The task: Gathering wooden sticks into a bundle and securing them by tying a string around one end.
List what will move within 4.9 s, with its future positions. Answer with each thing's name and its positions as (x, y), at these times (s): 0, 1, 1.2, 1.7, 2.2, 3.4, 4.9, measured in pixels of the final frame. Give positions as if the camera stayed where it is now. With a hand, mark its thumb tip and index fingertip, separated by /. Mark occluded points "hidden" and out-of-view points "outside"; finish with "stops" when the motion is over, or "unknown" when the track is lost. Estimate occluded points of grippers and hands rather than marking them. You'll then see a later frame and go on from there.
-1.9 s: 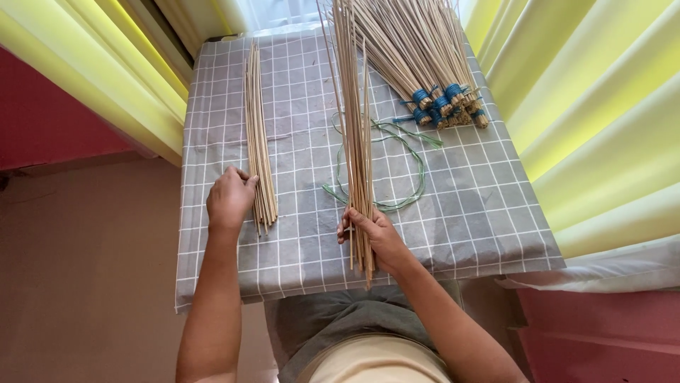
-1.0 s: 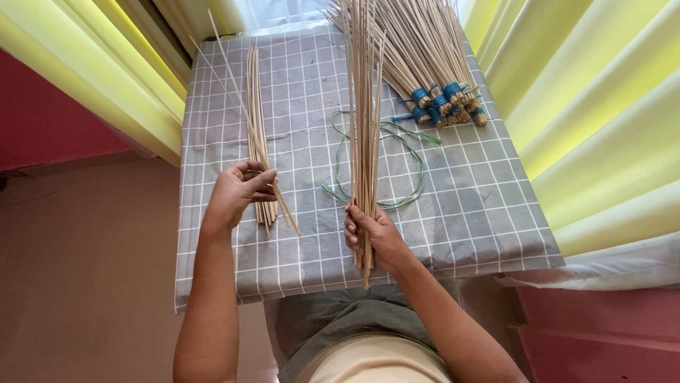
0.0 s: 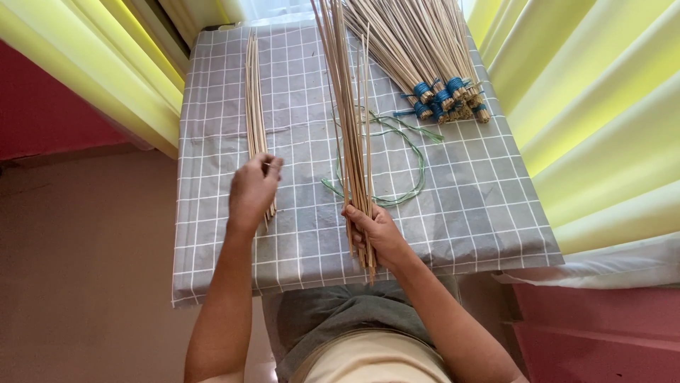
bundle of wooden sticks: (351, 136) (369, 136) (367, 135) (355, 135) (361, 136) (367, 138) (364, 132)
left hand: (278, 163)/(275, 169) (259, 169)/(256, 166) (309, 181)/(307, 177) (280, 166)/(274, 170) (258, 177)/(251, 180) (267, 178)/(256, 182) (345, 209)/(343, 207)

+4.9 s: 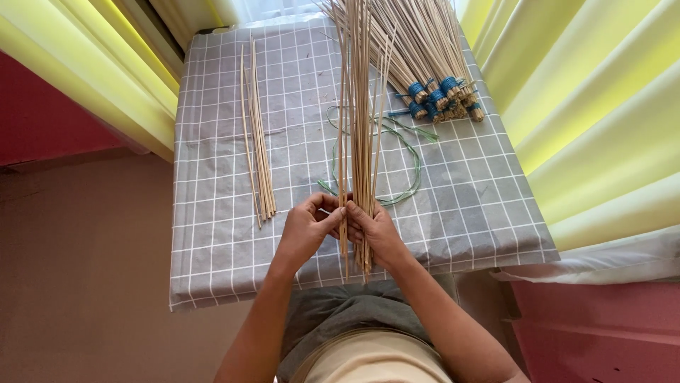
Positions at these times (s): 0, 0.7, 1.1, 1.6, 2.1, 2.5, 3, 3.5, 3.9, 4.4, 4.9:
bundle of wooden sticks: (361, 133) (364, 135) (364, 136) (363, 135) (363, 135) (363, 134) (365, 134) (375, 133) (371, 133) (374, 135) (381, 135)
left hand: (343, 210)/(341, 207) (278, 180)/(274, 188) (254, 172)/(243, 175) (256, 162)/(247, 169) (251, 154)/(241, 161) (253, 156)/(244, 166) (257, 153)/(249, 165) (288, 150)/(297, 168) (333, 168)/(348, 182) (350, 170)/(342, 181) (268, 160)/(246, 162)

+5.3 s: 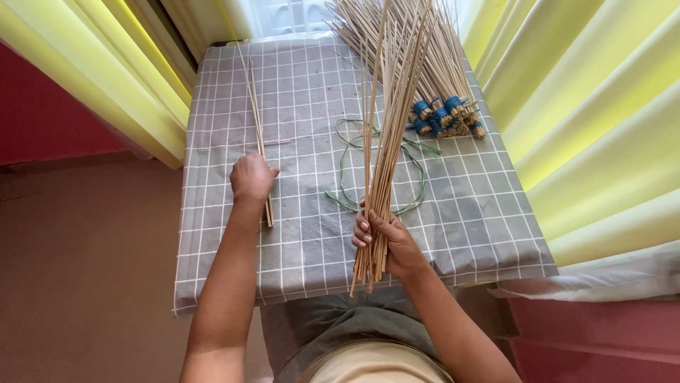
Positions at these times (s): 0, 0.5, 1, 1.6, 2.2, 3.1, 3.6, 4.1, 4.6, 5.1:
bundle of wooden sticks: (390, 140) (391, 135) (366, 122) (333, 110) (270, 95) (273, 110) (275, 106) (294, 106) stops
small bunch of thin wooden sticks: (259, 138) (277, 135) hidden hidden hidden hidden hidden hidden hidden hidden
left hand: (278, 170)/(261, 171) (279, 162)/(283, 162) (332, 198)/(323, 168) (292, 127)/(296, 85) (313, 113)/(311, 124) (304, 169)/(310, 162) (324, 154)/(320, 159) (333, 153)/(327, 163) (337, 167)/(333, 174) (339, 177)/(330, 192)
right hand: (375, 210)/(361, 204) (373, 202)/(361, 200) (341, 180)/(334, 180) (315, 169)/(314, 162) (281, 186)/(289, 194) (309, 220)/(319, 186) (311, 221)/(317, 208) (307, 217)/(320, 211) (314, 219)/(323, 212) (319, 219)/(322, 213)

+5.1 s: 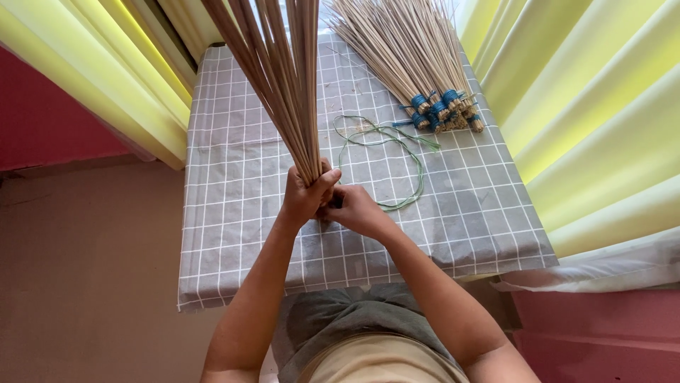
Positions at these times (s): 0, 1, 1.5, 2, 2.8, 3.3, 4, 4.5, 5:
bundle of wooden sticks: (291, 101) (291, 101) (272, 100) (287, 101) (199, 105) (300, 96) (192, 205) (204, 244) (204, 273)
left hand: (336, 171)/(328, 186) (335, 166)/(328, 182) (331, 168)/(322, 183) (333, 166)/(325, 186) (303, 162)/(297, 187) (318, 171)/(291, 135) (339, 245)/(337, 248) (328, 225)/(321, 229) (327, 244)/(320, 245)
right hand: (318, 214)/(321, 208) (322, 213)/(325, 207) (321, 213)/(320, 201) (323, 214)/(322, 205) (324, 223)/(334, 227) (357, 212)/(371, 224) (351, 270)/(361, 270) (387, 180)/(368, 173) (363, 175)/(347, 181)

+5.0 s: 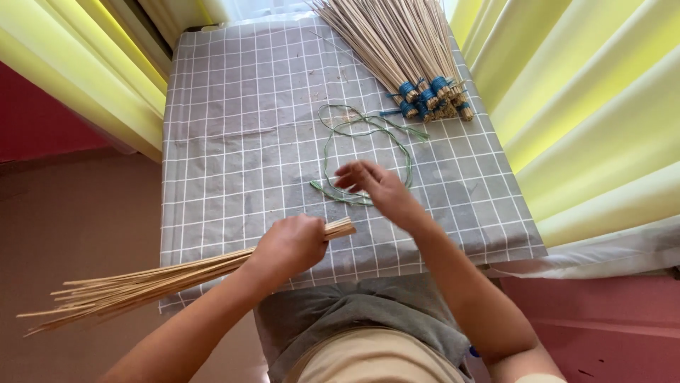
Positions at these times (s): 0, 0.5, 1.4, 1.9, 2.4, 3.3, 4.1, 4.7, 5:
bundle of wooden sticks: (193, 273) (166, 290) (158, 256) (169, 257) (203, 251) (191, 234) (191, 234) (205, 243) (180, 232)
green string: (373, 146) (369, 143) (372, 150) (368, 143) (367, 153) (374, 170) (350, 193) (362, 198) (340, 189)
left hand: (321, 238)/(313, 239) (296, 244)/(289, 246) (330, 259)/(300, 239) (347, 249)/(322, 247) (342, 224)/(323, 230) (333, 191)/(317, 203) (335, 188)/(318, 197) (351, 218)/(334, 221) (326, 177)/(310, 183)
right hand: (355, 167)/(339, 173) (344, 205)/(349, 194) (368, 207)/(354, 213) (350, 220)/(341, 222) (352, 199)/(345, 195) (348, 206)/(344, 201) (351, 199)/(345, 196) (355, 182)/(351, 180) (347, 193)/(343, 187)

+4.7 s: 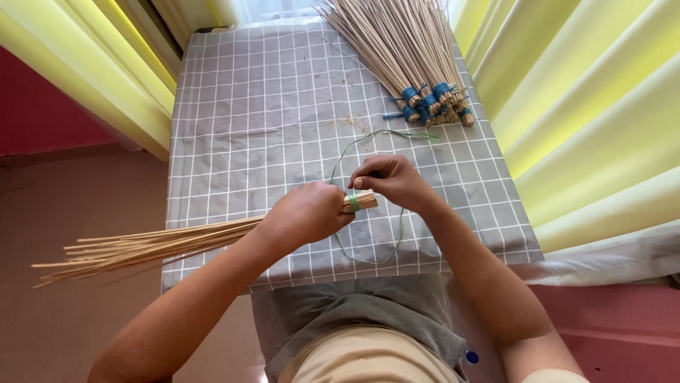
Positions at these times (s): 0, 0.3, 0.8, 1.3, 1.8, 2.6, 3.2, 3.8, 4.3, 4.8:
bundle of wooden sticks: (207, 236) (183, 225) (206, 233) (180, 219) (199, 223) (191, 221) (210, 226) (186, 222) (192, 219) (181, 236)
green string: (361, 197) (340, 187) (356, 182) (368, 172) (361, 176) (363, 176) (368, 198) (352, 182) (336, 151) (349, 191)
left hand: (351, 217)/(333, 220) (327, 177)/(311, 183) (349, 213)/(331, 216) (329, 192)/(316, 195) (338, 185)/(322, 193) (343, 191)/(327, 196) (357, 216)/(339, 217) (340, 195)/(326, 198) (327, 163)/(308, 173) (338, 208)/(323, 209)
right hand: (355, 183)/(352, 181) (347, 194)/(344, 188) (357, 179)/(351, 177) (355, 191)/(357, 185) (353, 198)/(347, 193) (363, 201)/(356, 194) (370, 174)/(367, 171) (360, 169)/(356, 164) (351, 172)/(340, 174) (351, 167)/(347, 162)

